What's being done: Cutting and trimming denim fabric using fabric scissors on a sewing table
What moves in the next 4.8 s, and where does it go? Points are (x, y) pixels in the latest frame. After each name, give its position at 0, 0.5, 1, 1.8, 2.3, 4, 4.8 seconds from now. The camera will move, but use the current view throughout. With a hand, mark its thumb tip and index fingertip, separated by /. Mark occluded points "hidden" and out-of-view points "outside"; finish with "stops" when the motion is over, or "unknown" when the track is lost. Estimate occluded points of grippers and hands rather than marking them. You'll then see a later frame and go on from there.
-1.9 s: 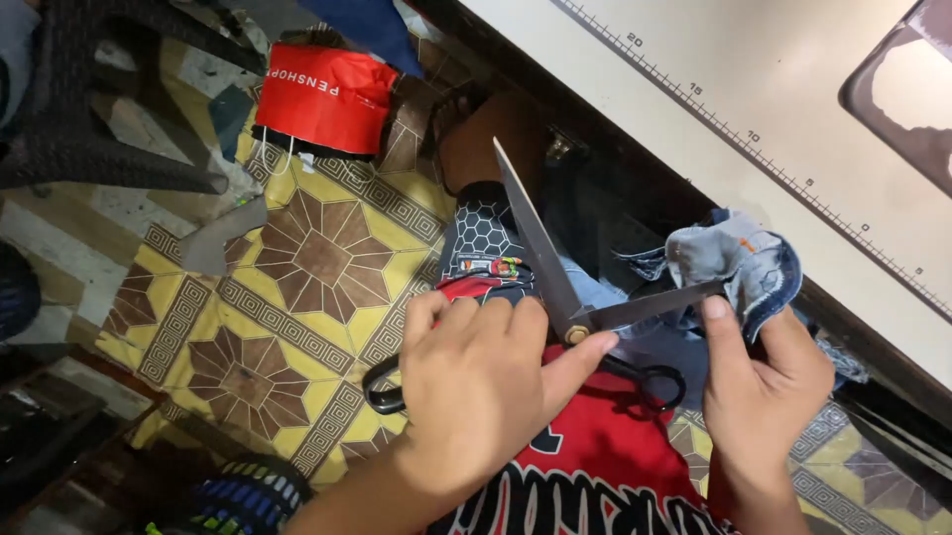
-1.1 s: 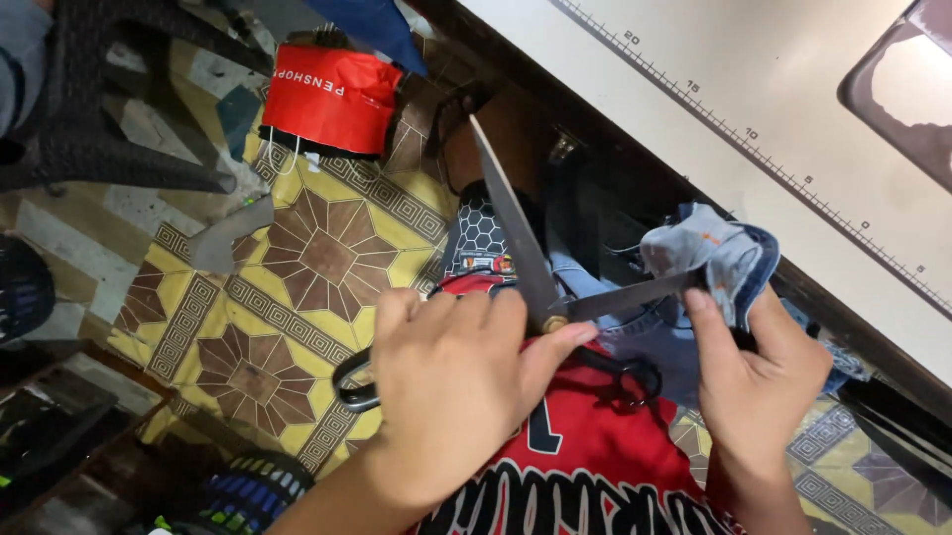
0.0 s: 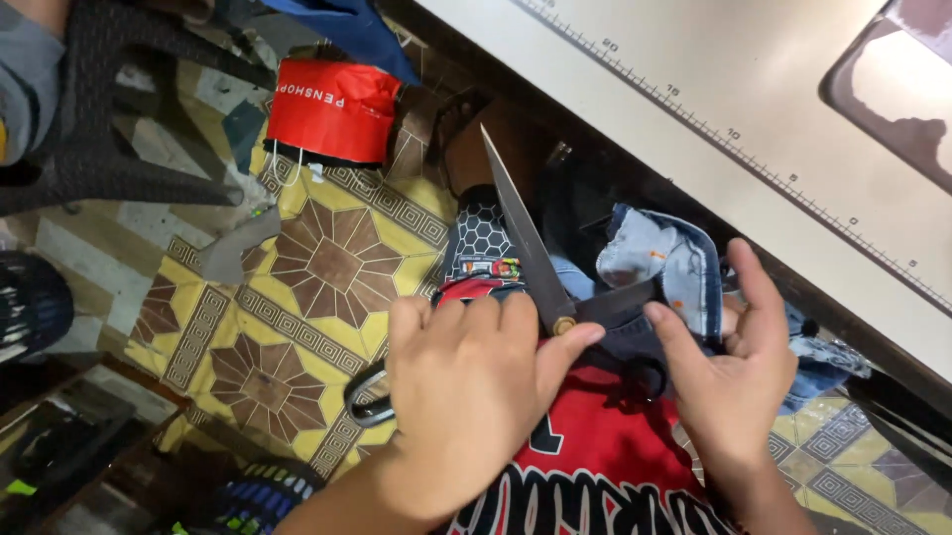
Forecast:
black-handled fabric scissors: (564, 325) (498, 320) outside outside hidden outside (509, 369)
blue denim jeans: (662, 282) (643, 287) (701, 324) (736, 310) (727, 318) (725, 323) (709, 310)
left hand: (602, 329)/(504, 353) (532, 332)/(466, 324) outside (714, 336)/(684, 356) (730, 354)/(704, 356) outside (454, 364)/(537, 259)
right hand: (659, 306)/(741, 246) (654, 310)/(697, 279) (740, 349)/(717, 314) (742, 366)/(736, 340) (715, 382)/(716, 383) (724, 383)/(727, 341) (709, 365)/(701, 327)

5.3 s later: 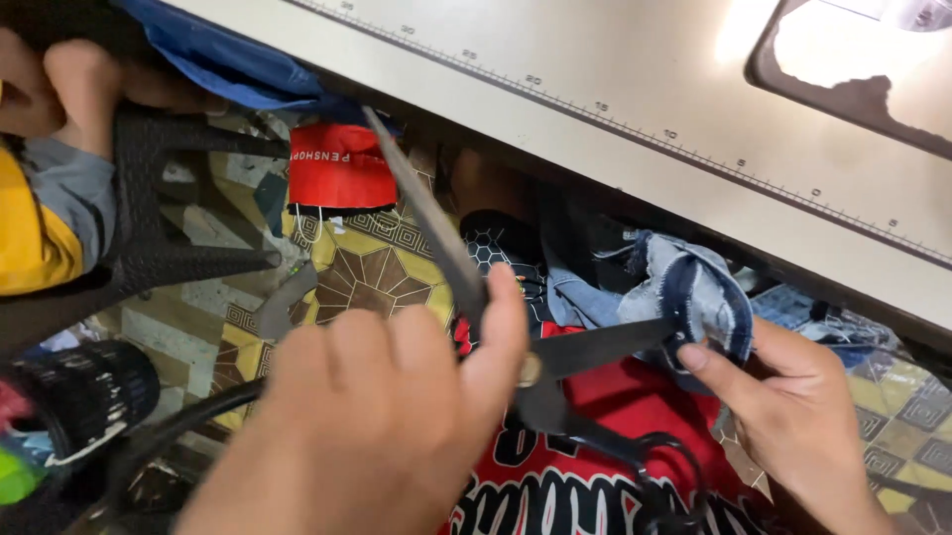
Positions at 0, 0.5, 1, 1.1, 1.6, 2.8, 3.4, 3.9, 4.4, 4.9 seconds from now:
black-handled fabric scissors: (527, 367) (567, 328) (560, 330) (558, 331) (576, 319) (535, 356) hidden hidden hidden outside
blue denim jeans: (677, 300) (677, 290) (663, 294) (663, 295) (654, 293) (658, 300) (679, 306) (704, 291) (694, 290) (690, 289)
left hand: (474, 382)/(488, 262) (504, 334)/(531, 255) (507, 346)/(526, 257) (501, 354)/(521, 259) (483, 346)/(545, 249) (493, 386)/(487, 291) (302, 126)/(289, 42) (698, 301)/(652, 306) (686, 311)/(656, 324) (690, 308)/(646, 326)
right hand: (687, 352)/(682, 319) (687, 333)/(678, 308) (687, 344)/(675, 307) (684, 344)/(672, 313) (687, 355)/(671, 332) (702, 314)/(695, 300) (700, 321)/(718, 309) (704, 312)/(732, 302) (710, 327)/(709, 318) (702, 337)/(707, 307)

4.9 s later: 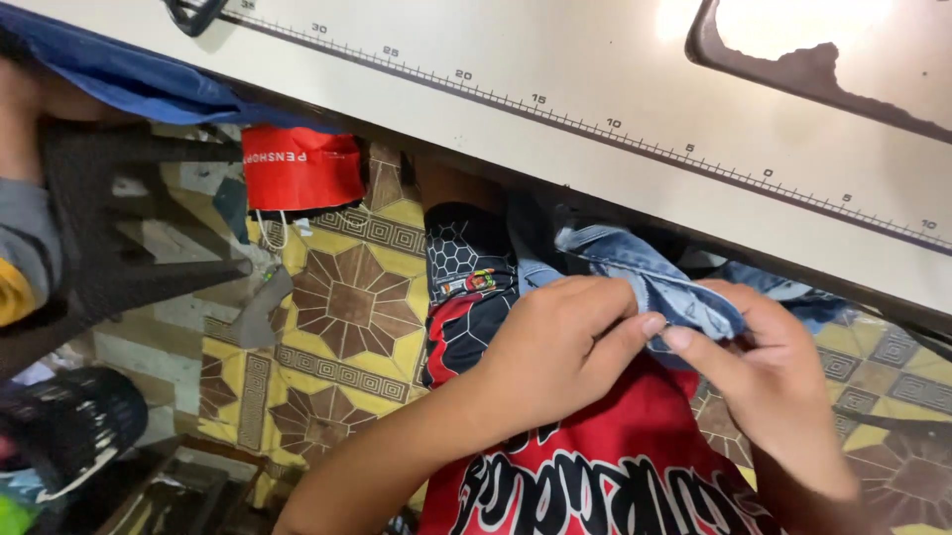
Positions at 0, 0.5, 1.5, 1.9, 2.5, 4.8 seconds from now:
black-handled fabric scissors: (196, 13) outside (395, 377) (450, 368) (502, 355) hidden
blue denim jeans: (654, 290) (688, 314) (694, 314) (688, 316) (699, 316) (705, 313)
left hand: (652, 318)/(610, 337) outside (376, 430)/(415, 304) (404, 517)/(467, 291) (410, 433)/(507, 277) outside
right hand: (672, 334)/(676, 301) (737, 347)/(720, 301) (723, 355)/(705, 305) (718, 370)/(698, 312) (725, 365)/(706, 310) (752, 322)/(734, 294)

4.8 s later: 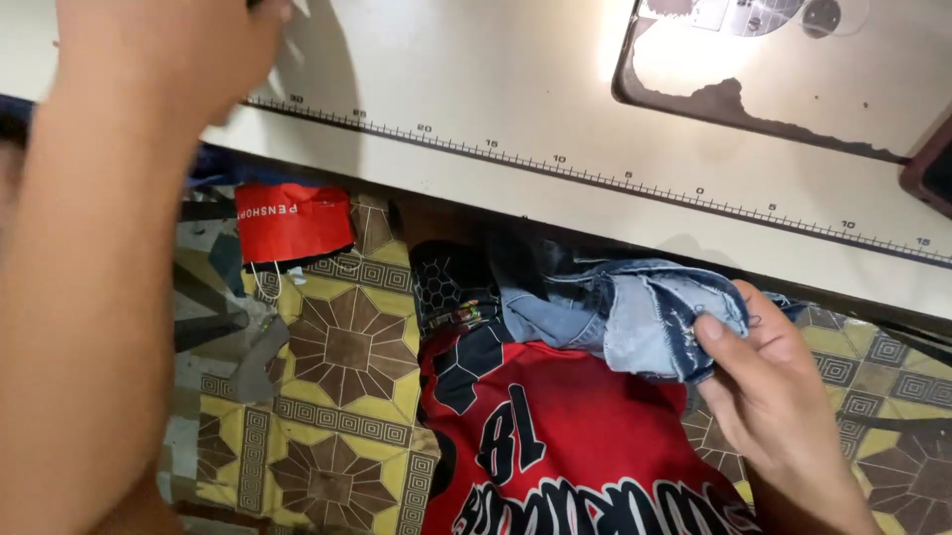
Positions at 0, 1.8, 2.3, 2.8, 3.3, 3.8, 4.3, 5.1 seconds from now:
blue denim jeans: (662, 317) (704, 283) (694, 275) (728, 250) (711, 273) (732, 265) (738, 250) (731, 247)
left hand: (298, 8)/(264, 12) (652, 284)/(637, 267) (824, 486)/(814, 472) unknown
right hand: (703, 320)/(686, 297) (721, 302)/(697, 276) (736, 286)/(715, 241) (753, 274)/(730, 234) (728, 293)/(715, 258) (757, 309)/(735, 270) (796, 281)/(803, 249) (734, 304)/(721, 263)

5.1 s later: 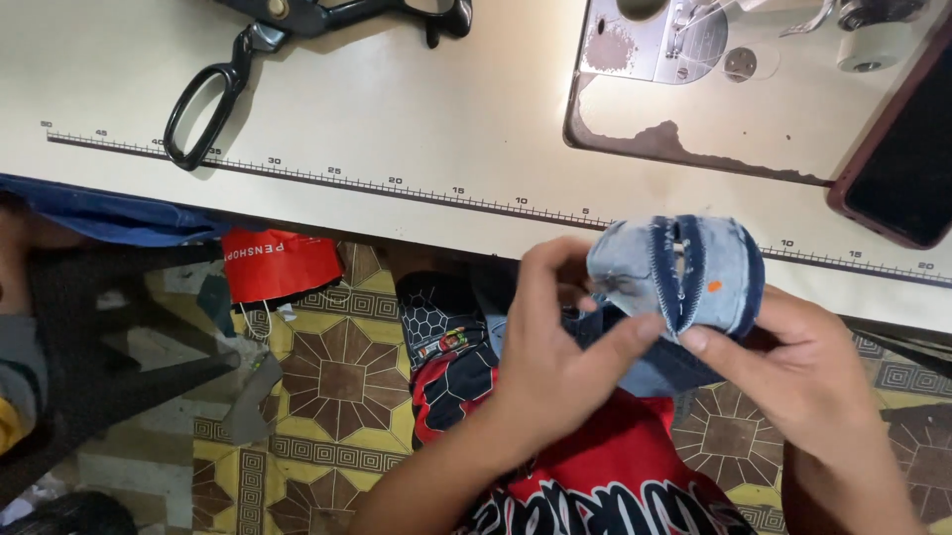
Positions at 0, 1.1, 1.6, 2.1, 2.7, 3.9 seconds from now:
blue denim jeans: (674, 290) (699, 304) (707, 306) (715, 304) (705, 311) (699, 308)
left hand: (651, 315)/(601, 258) (690, 359)/(693, 368) (666, 317)/(645, 272) (680, 324)/(674, 325) (658, 318)/(657, 317) (652, 309)/(643, 315)
right hand: (686, 338)/(673, 300) (699, 365)/(705, 333) (734, 352)/(716, 317) (706, 342)/(709, 296) (743, 314)/(716, 322) (725, 325)/(713, 302)

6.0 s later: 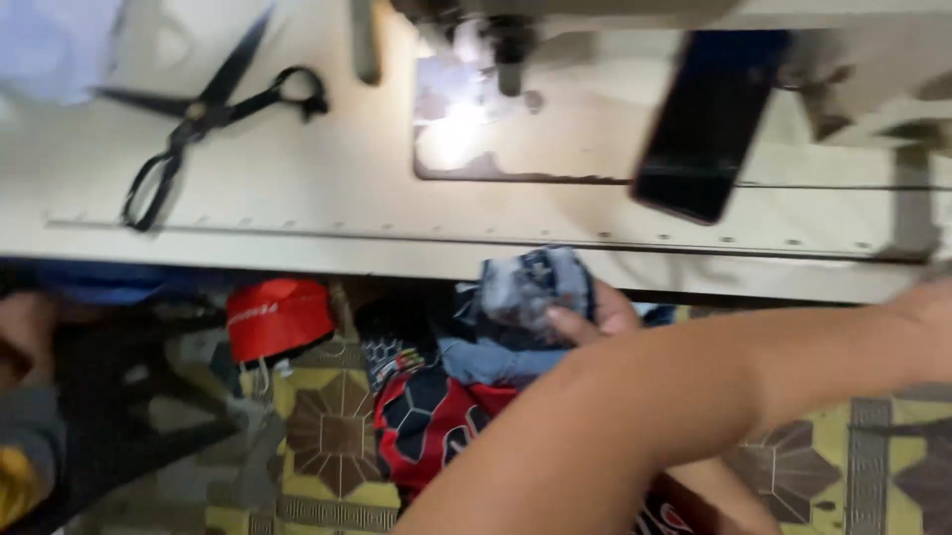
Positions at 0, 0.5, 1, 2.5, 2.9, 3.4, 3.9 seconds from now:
blue denim jeans: (528, 305) (555, 282) (536, 281) (515, 273) (502, 269) (505, 274) (486, 281)
orange tailor's chalk: hidden (495, 266) (475, 257) (325, 173) (300, 162) stops
right hand: (557, 298)/(554, 258) (553, 298)/(558, 251) (530, 290)/(540, 254) (535, 272)/(532, 243) (543, 259)/(531, 240) (559, 282)/(549, 254) (497, 320)/(503, 299)

